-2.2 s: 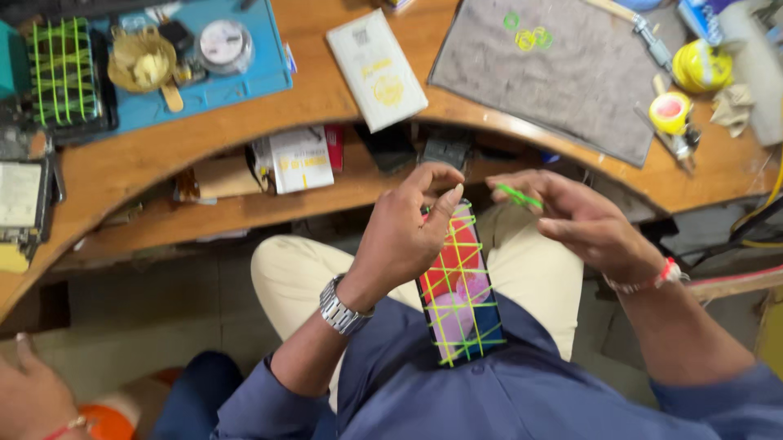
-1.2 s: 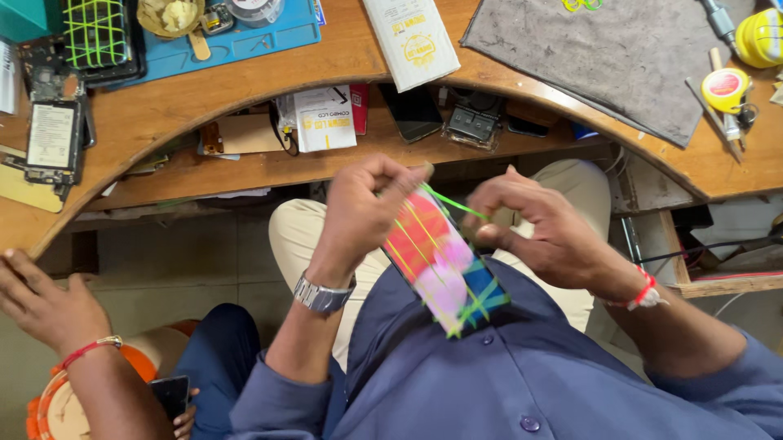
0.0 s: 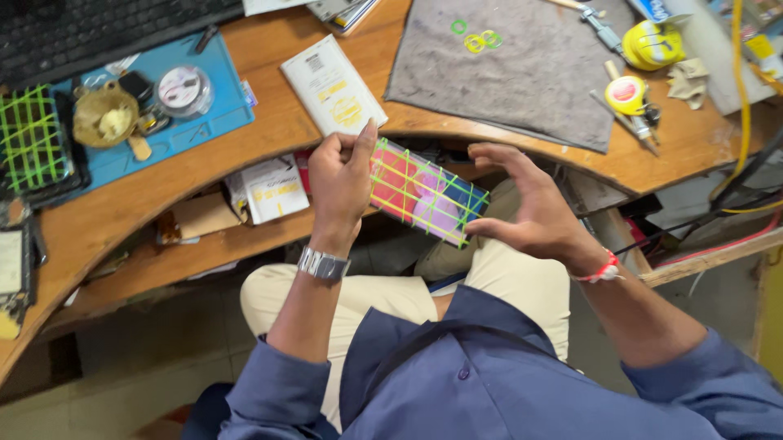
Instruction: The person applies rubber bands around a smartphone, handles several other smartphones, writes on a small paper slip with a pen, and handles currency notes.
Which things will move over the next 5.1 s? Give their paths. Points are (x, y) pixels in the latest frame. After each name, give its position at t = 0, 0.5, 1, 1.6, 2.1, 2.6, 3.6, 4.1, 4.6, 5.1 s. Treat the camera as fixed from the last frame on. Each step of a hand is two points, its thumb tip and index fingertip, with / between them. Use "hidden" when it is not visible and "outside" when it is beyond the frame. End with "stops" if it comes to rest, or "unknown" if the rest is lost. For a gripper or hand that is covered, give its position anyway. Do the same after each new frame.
smartphone wrapped in green and yellow rubber bands: (423, 193) (481, 113) (481, 93) (483, 82) (485, 73) stops
left hand: (371, 126)/(370, 151) (401, 47)/(429, 73) (408, 24)/(425, 66) (446, 42)/(437, 54) (440, 36)/(432, 45) (430, 37)/(429, 48) (422, 39)/(425, 44) (422, 40)/(424, 45) (422, 41)/(429, 44) (425, 44)/(435, 49)
right hand: (468, 232)/(478, 153) (483, 163)/(522, 76) (479, 142)/(514, 62) (494, 118)/(516, 29) (515, 106)/(537, 82) (554, 71)/(551, 58) (546, 71)/(538, 62) (545, 69)/(538, 62) (506, 112)/(531, 51) (505, 114)/(532, 54)

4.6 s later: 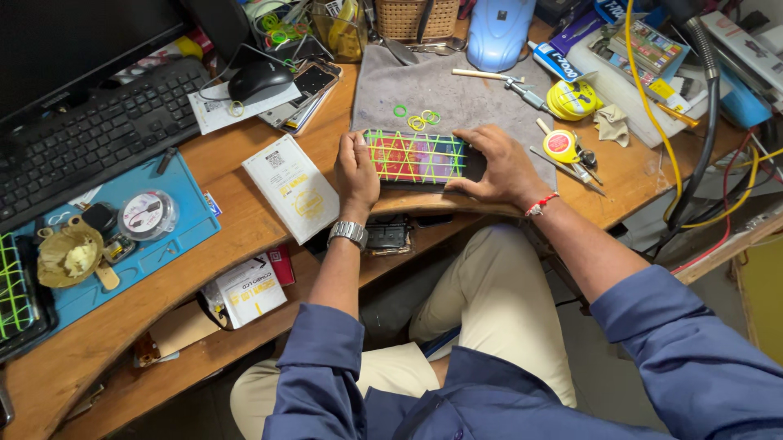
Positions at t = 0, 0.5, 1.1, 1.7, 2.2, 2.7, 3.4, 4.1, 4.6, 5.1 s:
smartphone wrapped in green and yellow rubber bands: (416, 158) (416, 159) (417, 161) (414, 165) (442, 118) (457, 112) stops
bunch of small green and yellow rubber bands: (418, 119) (418, 119) (418, 119) (418, 119) (418, 119) (409, 117) (392, 106) hidden hidden hidden
left hand: (359, 137)/(366, 137) (362, 138)/(372, 140) (361, 137)/(370, 141) (359, 137)/(365, 140) (372, 143)/(373, 137) (381, 149)/(378, 138) (380, 145)/(378, 132) (379, 143)/(378, 130) (379, 150)/(378, 136) (379, 157)/(377, 143)
right hand: (448, 188)/(456, 133) (447, 190)/(458, 136) (448, 193)/(455, 138) (442, 191)/(451, 133) (454, 139)/(474, 78) (431, 111)/(418, 107) (395, 99)/(393, 99) outside (352, 73)/(344, 56) (407, 167)/(404, 156)

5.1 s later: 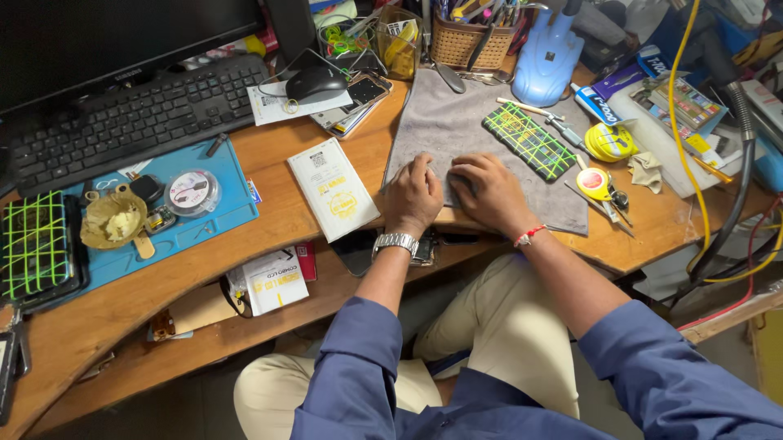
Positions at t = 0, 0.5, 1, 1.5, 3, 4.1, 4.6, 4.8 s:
small pale blue paper booklet: hidden hidden hidden outside (500, 274) (520, 280) (512, 274) (507, 272)
left hand: (428, 170)/(428, 156) (428, 172)/(427, 158) (427, 175)/(428, 161) (426, 176)/(426, 163) (477, 263)/(474, 261) (515, 302)/(504, 304) (489, 287)/(479, 300) (495, 296)/(478, 311)
right hand: (454, 183)/(453, 172) (454, 185)/(452, 175) (454, 188)/(453, 179) (480, 110)/(479, 96) (512, 296)/(518, 260) (504, 319)/(500, 281) (528, 283)/(550, 260) (504, 316)/(515, 286)

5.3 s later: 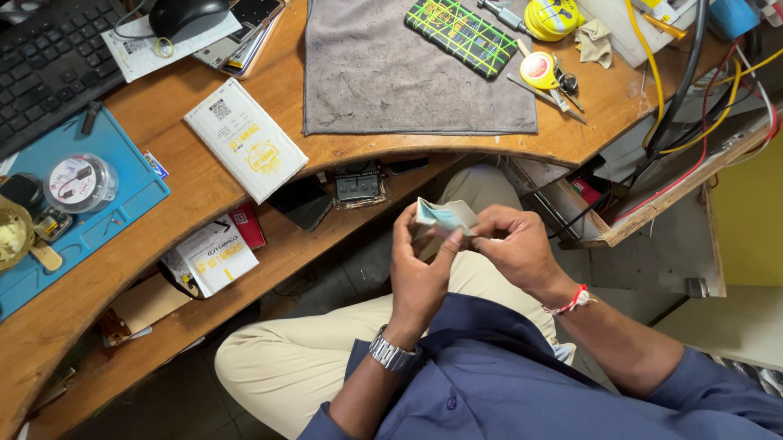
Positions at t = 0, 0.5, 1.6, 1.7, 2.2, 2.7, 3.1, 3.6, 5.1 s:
small pale blue paper booklet: (444, 218) (449, 220) (421, 277) (413, 275) (303, 300) (281, 321) (281, 322) (314, 273) (536, 125)
white and blue ballpoint pen: hidden hidden hidden hidden hidden hidden hidden outside (596, 117)
left hand: (457, 235)/(421, 206) (422, 224)/(425, 203) (402, 271)/(406, 274) (394, 272)/(397, 276) (290, 295)/(294, 295) (265, 321)/(268, 311) (265, 332)/(270, 321) (302, 271)/(309, 271) (524, 117)/(505, 112)
right hand: (469, 241)/(469, 239) (480, 215)/(497, 180) (443, 245)/(440, 223) (438, 186)/(436, 166) outside outside outside (412, 20)/(399, 14) (542, 129)/(545, 121)

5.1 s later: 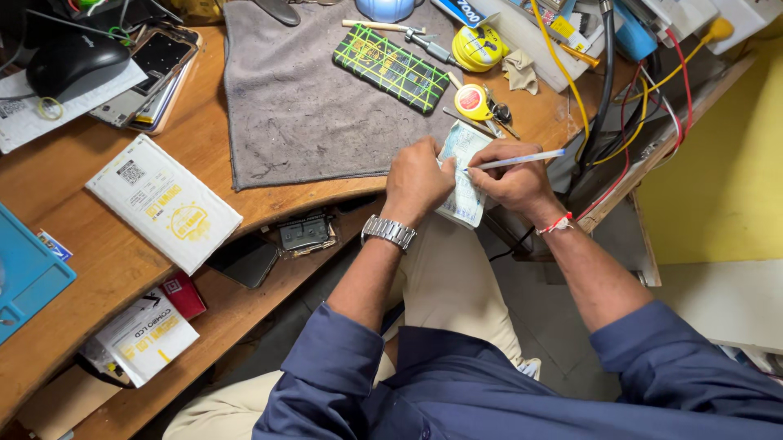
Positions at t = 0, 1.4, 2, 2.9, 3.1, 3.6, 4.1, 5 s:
white and blue ballpoint pen: (519, 160) (515, 159) (519, 157) (526, 143) (525, 144) (524, 144) (522, 144) (525, 137)
right hand: (471, 173)/(473, 165) (469, 168)/(472, 161) (472, 163)/(474, 159) (478, 154)/(481, 149) (477, 154)/(480, 147) (477, 153)/(480, 147) (478, 150)/(479, 146) (479, 143)/(479, 140)

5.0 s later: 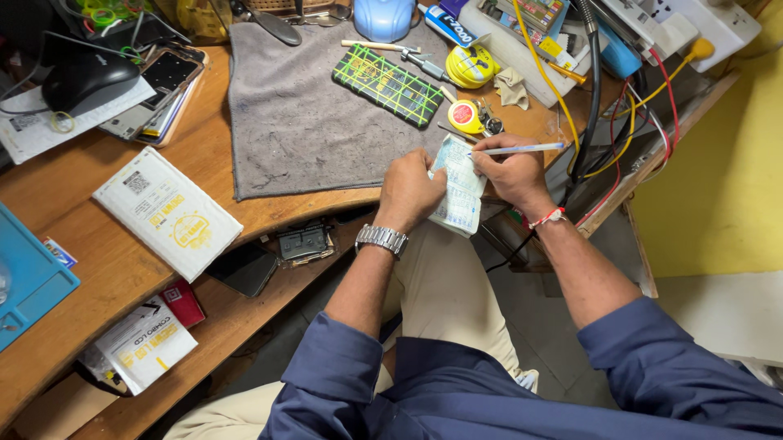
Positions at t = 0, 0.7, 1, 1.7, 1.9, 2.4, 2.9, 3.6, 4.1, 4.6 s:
smartphone wrapped in green and yellow rubber bands: (388, 87) (388, 87) (388, 87) (388, 87) (388, 87) (388, 87) (388, 87) (388, 87) (388, 87) (370, 88)
small pale blue paper booklet: (459, 186) (458, 186) (456, 184) (455, 186) (424, 234) outside hidden hidden hidden hidden
white and blue ballpoint pen: (517, 149) (515, 151) (515, 149) (541, 162) (525, 174) hidden hidden hidden hidden hidden
left hand: (443, 169)/(429, 173) (444, 169)/(427, 172) (443, 168)/(426, 168) (437, 171)/(427, 165) (398, 220)/(409, 203) (182, 420)/(163, 406) outside (243, 437)/outside (274, 376)/(257, 380) (337, 382)/(320, 389)
right hand: (474, 155)/(473, 152) (474, 157)/(475, 153) (474, 153)/(473, 152) (517, 134)/(509, 121) (501, 135)/(493, 125) (248, 263)/(230, 252) (220, 372)/(202, 371) (150, 342)/(135, 347) (459, 203)/(452, 200) (387, 116)/(409, 71)

